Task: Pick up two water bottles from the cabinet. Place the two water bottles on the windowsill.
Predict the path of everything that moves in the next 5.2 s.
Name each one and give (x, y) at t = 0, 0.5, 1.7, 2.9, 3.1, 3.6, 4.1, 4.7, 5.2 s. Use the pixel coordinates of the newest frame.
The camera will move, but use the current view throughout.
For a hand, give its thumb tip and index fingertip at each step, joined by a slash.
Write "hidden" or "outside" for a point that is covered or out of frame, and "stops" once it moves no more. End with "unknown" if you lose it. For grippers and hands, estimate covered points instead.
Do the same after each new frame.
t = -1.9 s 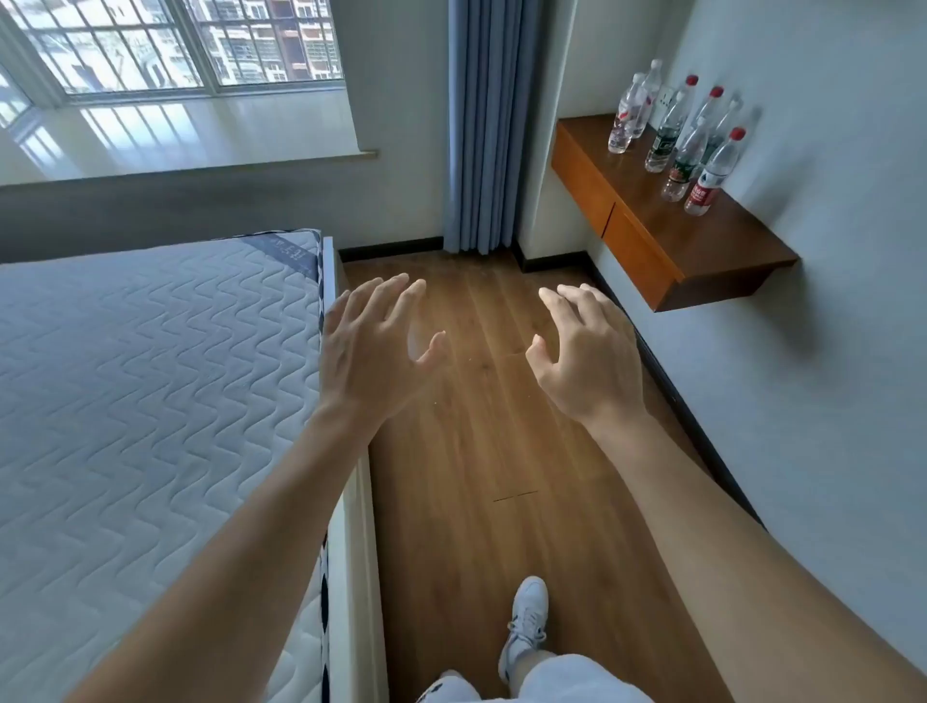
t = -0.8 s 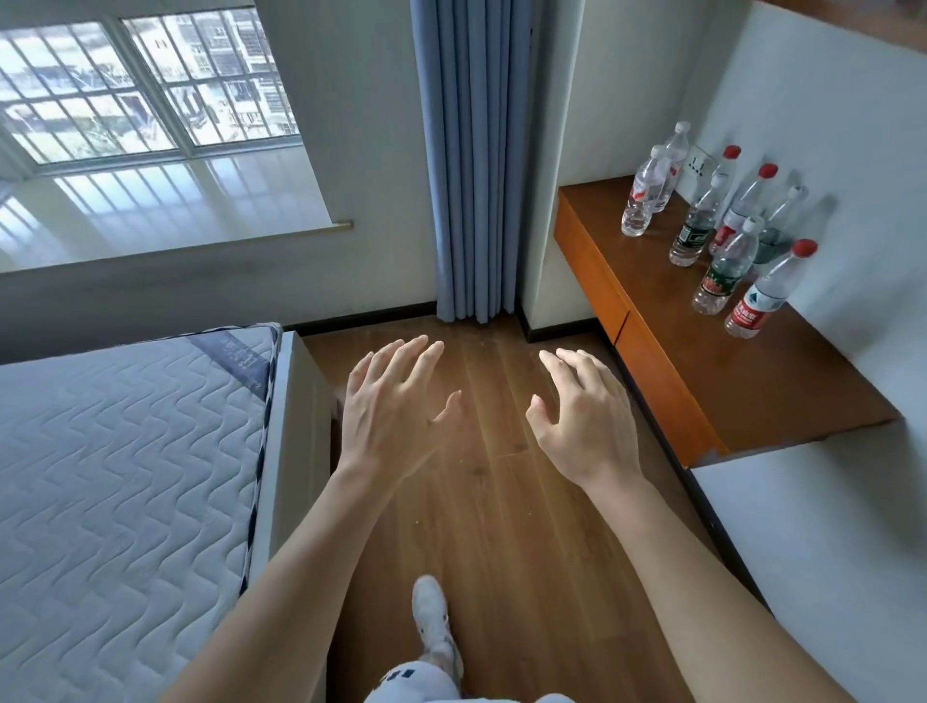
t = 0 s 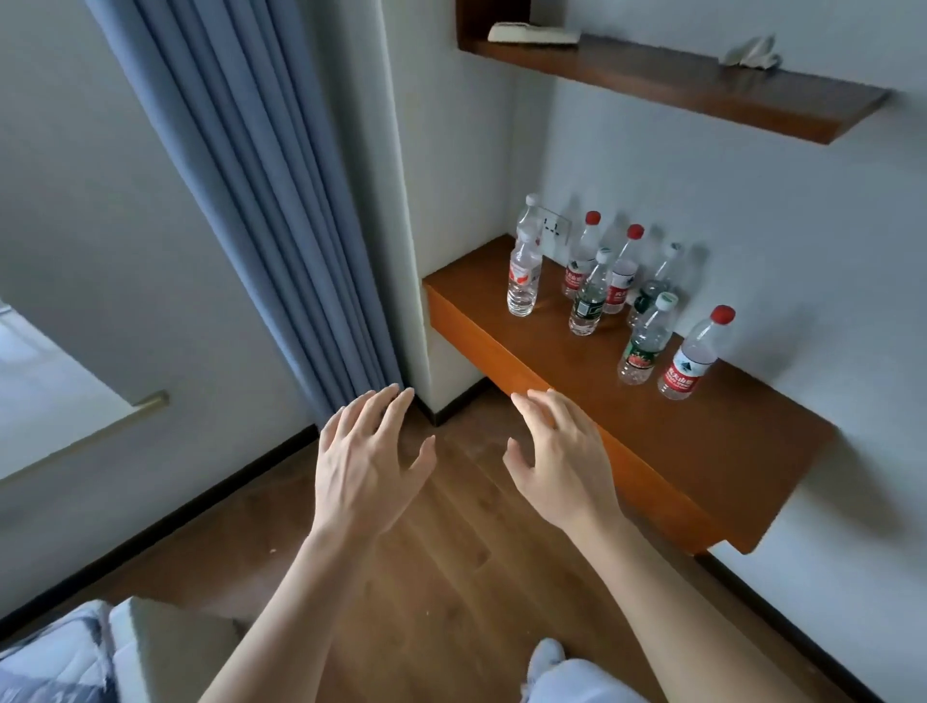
water bottle with green and orange label: (646, 341) (646, 341) (662, 337) (606, 281) (542, 295) (344, 396) (128, 479) outside outside
red-capped water bottle: (694, 355) (694, 355) (701, 353) (676, 297) (622, 289) (430, 346) (216, 390) (21, 394) outside
left hand: (428, 441)/(404, 397) (582, 337)/(572, 304) (685, 343)/(672, 322) (641, 271)/(621, 250) (576, 284)/(553, 271) (377, 369)/(342, 370) (147, 434)/(106, 449) outside outside
right hand: (514, 442)/(520, 401) (643, 385)/(668, 355) (669, 357)/(701, 348) (641, 303)/(680, 277) (594, 296)/(616, 274) (414, 372)/(417, 342) (201, 419)/(204, 389) (10, 430)/(2, 395) outside

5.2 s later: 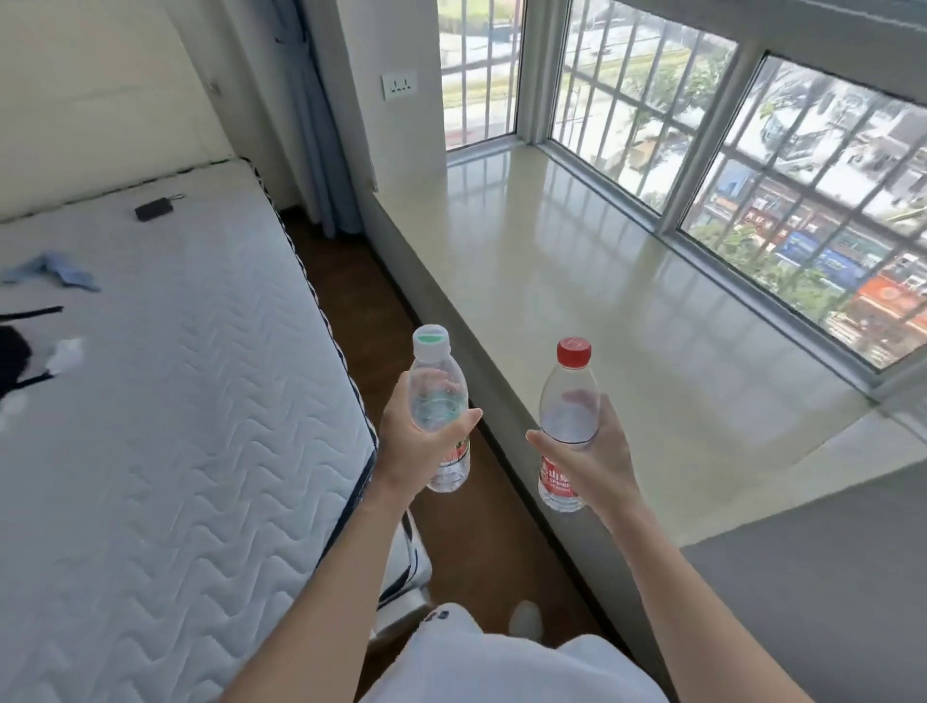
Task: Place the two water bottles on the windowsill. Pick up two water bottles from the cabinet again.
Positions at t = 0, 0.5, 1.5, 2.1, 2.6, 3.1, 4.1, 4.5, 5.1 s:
water bottle with green and orange label: (439, 410) (411, 311) (288, 123) (348, 58) (405, 69) (449, 112) (466, 155) (462, 146) (462, 146)
red-capped water bottle: (568, 425) (513, 311) (364, 130) (400, 78) (442, 80) (470, 128) (487, 171) (480, 168) (480, 168)
left hand: (478, 415)/(448, 386) (439, 319)/(406, 300) (315, 146)/(295, 126) (366, 76)/(359, 74) (416, 95)/(415, 84) (451, 134)/(454, 128) (469, 174)/(473, 166) (461, 166)/(469, 144) (449, 76)/(462, 55)
right hand: (525, 439)/(561, 404) (487, 330)/(509, 308) (357, 154)/(372, 142) (392, 101)/(409, 95) (434, 102)/(456, 102) (460, 147)/(478, 145) (476, 182)/(489, 192) (471, 188)/(498, 181) (485, 86)/(506, 74)

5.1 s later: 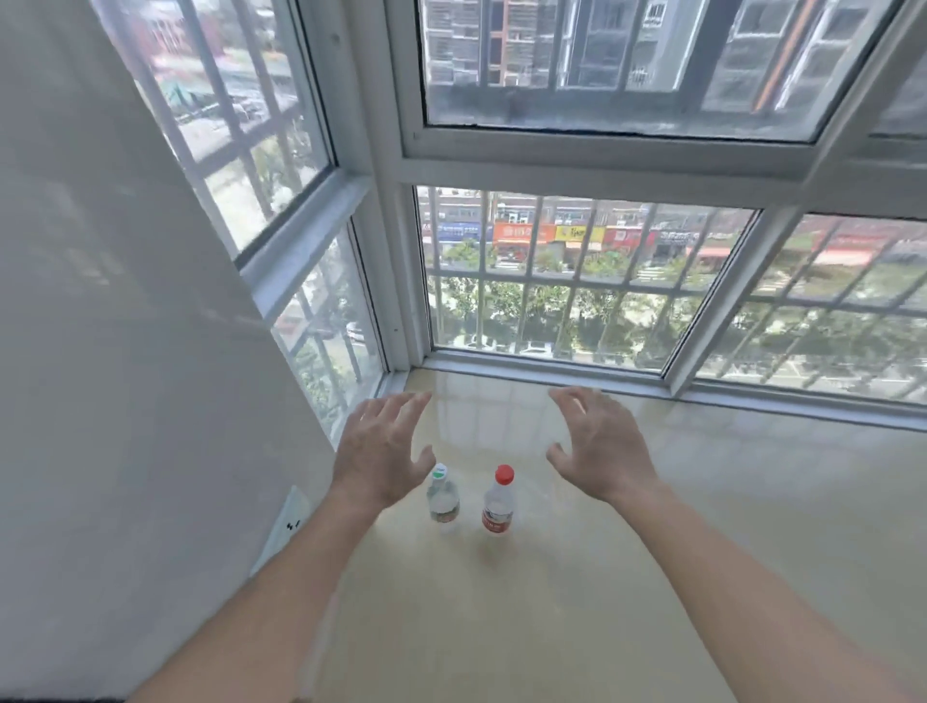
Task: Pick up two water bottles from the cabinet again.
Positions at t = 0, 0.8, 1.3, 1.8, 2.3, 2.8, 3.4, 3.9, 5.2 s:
left hand: (426, 456)/(418, 399) (583, 446)/(574, 387) outside outside outside unknown
right hand: (548, 445)/(554, 393) (674, 472)/(682, 421) outside outside unknown

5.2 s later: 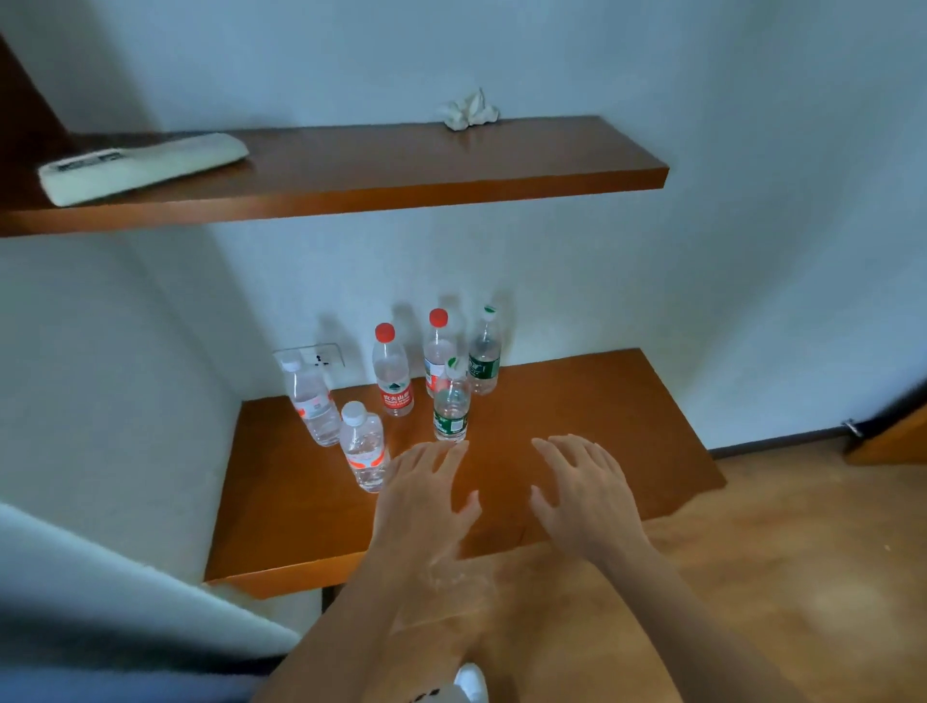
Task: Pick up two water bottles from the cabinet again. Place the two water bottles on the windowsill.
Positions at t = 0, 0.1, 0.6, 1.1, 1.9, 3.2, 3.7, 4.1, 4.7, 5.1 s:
white-capped water bottle with red and white label: (365, 448) (365, 448) (365, 448) (356, 442) (350, 420) outside outside hidden hidden hidden
water bottle with dark green label: (452, 401) (452, 401) (452, 401) (445, 397) (446, 384) (247, 606) outside hidden hidden hidden
left hand: (483, 487)/(465, 437) (470, 466)/(451, 421) (393, 491)/(364, 474) (389, 441)/(328, 429) (381, 401)/(327, 396) outside unknown
right hand: (525, 485)/(532, 437) (514, 466)/(519, 423) (476, 433)/(479, 396) (435, 430)/(444, 384) (418, 394)/(438, 359) (243, 679)/(202, 621) outside unknown

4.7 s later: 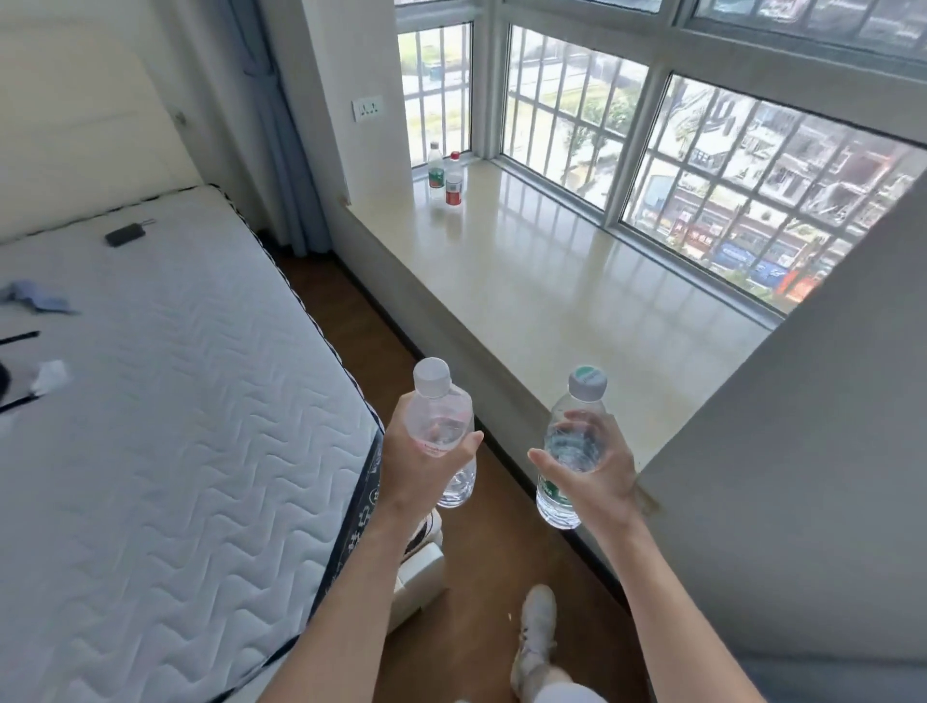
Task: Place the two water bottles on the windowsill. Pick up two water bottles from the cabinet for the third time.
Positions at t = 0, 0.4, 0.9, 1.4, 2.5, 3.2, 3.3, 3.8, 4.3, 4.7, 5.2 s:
white-capped water bottle with red and white label: (442, 433) (443, 298) (412, 214) (325, 152) (338, 91) (395, 101) (403, 105) (430, 165) (426, 184) (424, 181) (421, 178)
water bottle with dark green label: (571, 448) (535, 312) (489, 210) (407, 159) (379, 101) (420, 105) (427, 113) (447, 180) (446, 197) (442, 203) (434, 188)
left hand: (475, 440)/(440, 402) (469, 307)/(437, 281) (429, 227)/(406, 213) (344, 158)/(325, 159) (352, 108)/(343, 98) (402, 114)/(405, 109) (408, 118)/(413, 115) (432, 180)/(436, 174) (428, 198)/(433, 190) (425, 196)/(433, 185) (400, 167)/(415, 154)
right hand: (530, 458)/(566, 424) (505, 326)/(527, 300) (470, 222)/(480, 205) (390, 167)/(401, 156) (365, 105)/(381, 103) (411, 115)/(429, 117) (419, 125)/(435, 124) (436, 184)/(451, 192) (434, 201)/(450, 204) (431, 211)/(449, 205) (446, 194)/(463, 187)

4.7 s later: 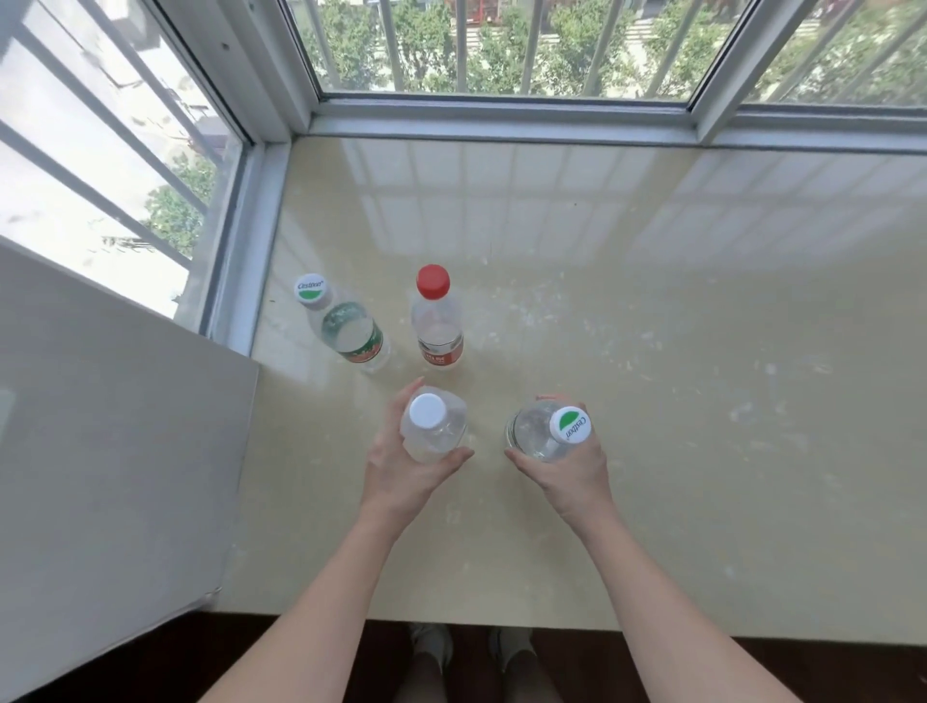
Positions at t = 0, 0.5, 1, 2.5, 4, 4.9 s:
water bottle with dark green label: (543, 431) (545, 454) (545, 454) hidden hidden hidden
left hand: (474, 454)/(427, 385) (363, 498)/(348, 402) (280, 179)/outside unknown
right hand: (507, 457)/(538, 407) (614, 449)/(610, 369) (871, 140)/outside unknown

